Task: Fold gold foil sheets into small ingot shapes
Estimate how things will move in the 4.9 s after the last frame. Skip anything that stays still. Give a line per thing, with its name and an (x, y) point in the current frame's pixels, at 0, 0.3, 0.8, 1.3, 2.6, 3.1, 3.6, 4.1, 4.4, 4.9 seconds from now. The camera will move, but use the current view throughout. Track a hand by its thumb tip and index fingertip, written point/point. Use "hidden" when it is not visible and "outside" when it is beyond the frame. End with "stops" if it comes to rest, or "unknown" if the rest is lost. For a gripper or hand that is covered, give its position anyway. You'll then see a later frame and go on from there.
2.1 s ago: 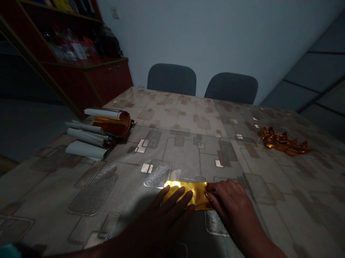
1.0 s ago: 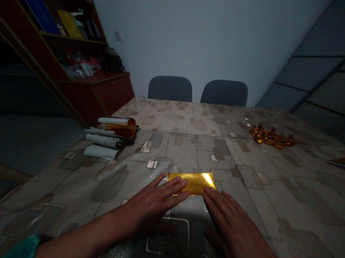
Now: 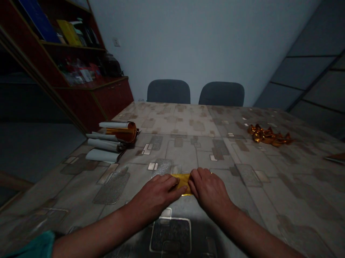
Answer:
left hand: (178, 194)/(186, 188) (175, 197)/(183, 191) (180, 192)/(178, 192) (169, 185)/(174, 185) (182, 202)/(187, 203) (172, 194)/(175, 195) (174, 186)/(176, 189) (175, 185)/(174, 191) (174, 184)/(173, 193) (183, 207)/(189, 203)
right hand: (193, 180)/(194, 181) (208, 181)/(208, 183) (190, 187)/(191, 191) (202, 183)/(202, 188) (194, 209)/(191, 204) (192, 195)/(194, 204) (195, 191)/(196, 198) stops

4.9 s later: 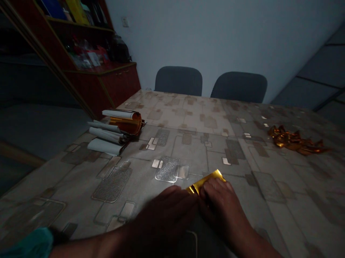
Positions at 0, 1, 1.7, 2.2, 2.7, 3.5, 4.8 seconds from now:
gold foil sheet: (202, 186) (202, 187) (202, 188) (200, 188) (194, 192) (197, 194) (191, 191)
left hand: (190, 217)/(197, 212) (190, 239)/(202, 209) (168, 219)/(180, 199) (185, 233)/(196, 207) (184, 236)/(198, 206) (182, 208)/(190, 204) (183, 195)/(186, 184)
right hand: (203, 195)/(204, 203) (205, 197)/(205, 204) (204, 202)/(195, 199) (199, 199)/(193, 201) (201, 199)/(195, 193) (205, 196)/(203, 183) (195, 207)/(185, 201)

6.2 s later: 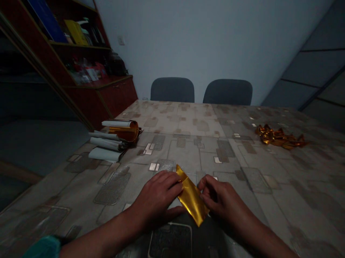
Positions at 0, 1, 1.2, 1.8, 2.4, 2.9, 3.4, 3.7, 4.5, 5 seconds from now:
gold foil sheet: (191, 196) (188, 202) (185, 200) (185, 193) (184, 195) (183, 197) (182, 196) (183, 196) (186, 195) (187, 195)
left hand: (187, 211)/(184, 191) (178, 196)/(191, 196) (175, 197)/(187, 200) (168, 215)/(169, 221) (169, 214)/(167, 220) (165, 209)/(164, 216) (163, 233)/(177, 225) (166, 234)/(177, 229) (174, 234)/(179, 224) (172, 234)/(186, 217)
right hand: (201, 197)/(201, 197) (192, 206)/(187, 211) (191, 204)/(185, 209) (191, 208)/(189, 211) (189, 203)/(192, 212) (186, 201)/(189, 208) (185, 199)/(188, 207) (186, 201)/(189, 207) (190, 199)/(192, 197) (195, 212)/(186, 216)

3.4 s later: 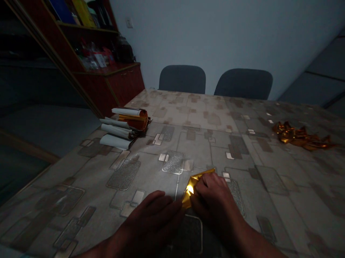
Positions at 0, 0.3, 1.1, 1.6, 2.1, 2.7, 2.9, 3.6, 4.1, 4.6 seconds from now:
gold foil sheet: (192, 188) (193, 188) (196, 188) (198, 188) (198, 190) (194, 196) (194, 197) (194, 197) (192, 192) (198, 190)
left hand: (175, 223)/(188, 217) (177, 223)/(187, 220) (183, 223)/(188, 214) (182, 223)/(195, 209) (167, 225)/(189, 209) (174, 217)/(191, 205) (175, 214)/(189, 207) (183, 196)/(190, 184) (182, 190)/(181, 192) (189, 200)/(189, 206)
right hand: (194, 192)/(198, 200) (196, 193)/(198, 199) (199, 192)/(202, 191) (206, 205)/(197, 208) (211, 211)/(202, 215) (205, 203)/(197, 198) (207, 212)/(199, 196) (208, 197)/(202, 189) (210, 187)/(209, 192) (206, 190)/(205, 194)

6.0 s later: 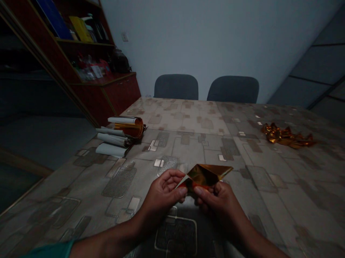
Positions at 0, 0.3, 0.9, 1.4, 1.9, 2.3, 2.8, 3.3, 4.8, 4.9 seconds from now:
gold foil sheet: (202, 178) (203, 180) (205, 169) (197, 179) (196, 191) (197, 199) (194, 201) (195, 202) (195, 195) (194, 195)
left hand: (188, 189)/(183, 181) (188, 186)/(181, 190) (183, 179)/(184, 167) (173, 181)/(180, 183) (183, 197)/(188, 198) (186, 200)/(184, 206) (185, 206)/(182, 210) (187, 214)/(181, 213) (183, 197)/(183, 205) (183, 197)/(183, 206)
right hand: (192, 186)/(195, 196) (194, 187)/(195, 191) (199, 179)/(205, 191) (221, 165)/(217, 164) (209, 190)/(206, 192) (207, 198)/(207, 205) (205, 206)/(204, 208) (207, 205)/(203, 207) (204, 192)/(205, 194) (204, 191)/(205, 195)

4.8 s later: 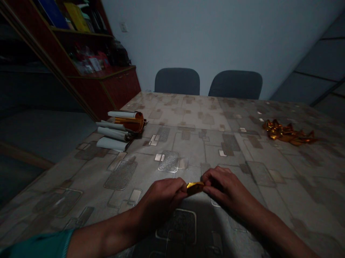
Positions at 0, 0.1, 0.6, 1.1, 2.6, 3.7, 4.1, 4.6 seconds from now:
left hand: (183, 190)/(183, 197) (184, 190)/(183, 199) (185, 194)/(184, 202) (182, 196)/(183, 199) (177, 215)/(182, 205) (181, 195)/(181, 199) (181, 194)/(176, 199) (180, 193)/(176, 198)
right hand: (204, 186)/(205, 188) (204, 185)/(205, 189) (204, 184)/(203, 188) (201, 183)/(201, 187) (209, 193)/(206, 198) (206, 191)/(206, 198) (204, 188)/(206, 193) (211, 193)/(205, 187)

